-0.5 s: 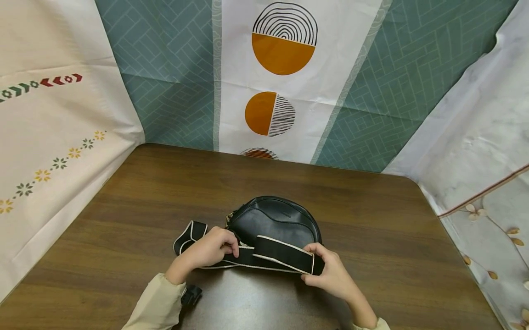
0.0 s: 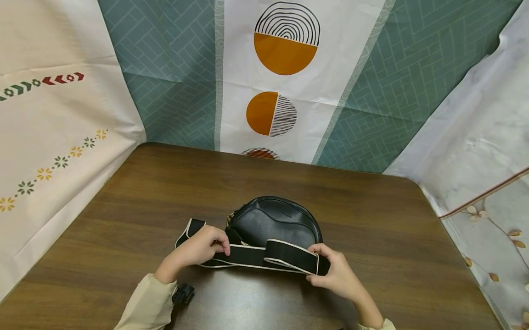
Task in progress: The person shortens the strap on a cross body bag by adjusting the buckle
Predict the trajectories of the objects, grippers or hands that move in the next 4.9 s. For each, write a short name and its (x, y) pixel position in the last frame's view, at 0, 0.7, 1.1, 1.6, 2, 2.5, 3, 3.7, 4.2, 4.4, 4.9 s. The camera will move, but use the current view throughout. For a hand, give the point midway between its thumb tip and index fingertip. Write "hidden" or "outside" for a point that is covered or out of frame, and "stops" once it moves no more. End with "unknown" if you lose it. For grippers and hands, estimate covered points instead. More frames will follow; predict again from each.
left hand: (222, 254) (202, 252) (193, 250) (180, 249) (182, 247) (216, 243) (246, 246) (271, 251) (282, 254) (285, 254) (292, 256)
right hand: (305, 268) (309, 267) (311, 266) (315, 267) (315, 264) stops

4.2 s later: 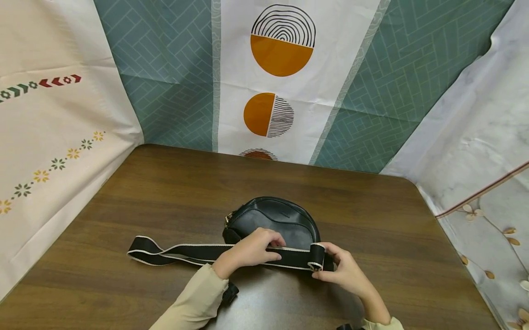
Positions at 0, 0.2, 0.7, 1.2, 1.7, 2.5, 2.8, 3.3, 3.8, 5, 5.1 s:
left hand: (280, 254) (283, 254) (290, 255) (290, 259) (282, 265) (250, 258) (238, 257) (243, 252) (249, 249) (235, 254) (233, 253)
right hand: (311, 262) (311, 262) (310, 262) (311, 261) (312, 262) (319, 263) (321, 264) (319, 269) (318, 270) (321, 274) (323, 273)

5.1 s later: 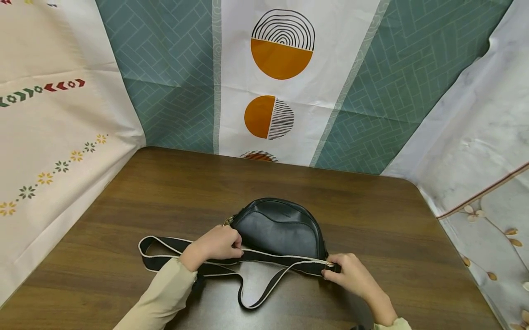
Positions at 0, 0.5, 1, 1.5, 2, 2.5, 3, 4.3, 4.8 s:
black crossbody bag with white-edged strap: (277, 230) (279, 229) (281, 228) (285, 225) (282, 228) (285, 226) (284, 227) (285, 222) (284, 222)
left hand: (234, 254) (229, 254) (225, 250) (222, 250) (213, 249) (209, 247) (204, 244) (194, 251) (202, 247)
right hand: (324, 274) (331, 265) (336, 258) (347, 256) (343, 269) (356, 263) (360, 258) (364, 276) (361, 275)

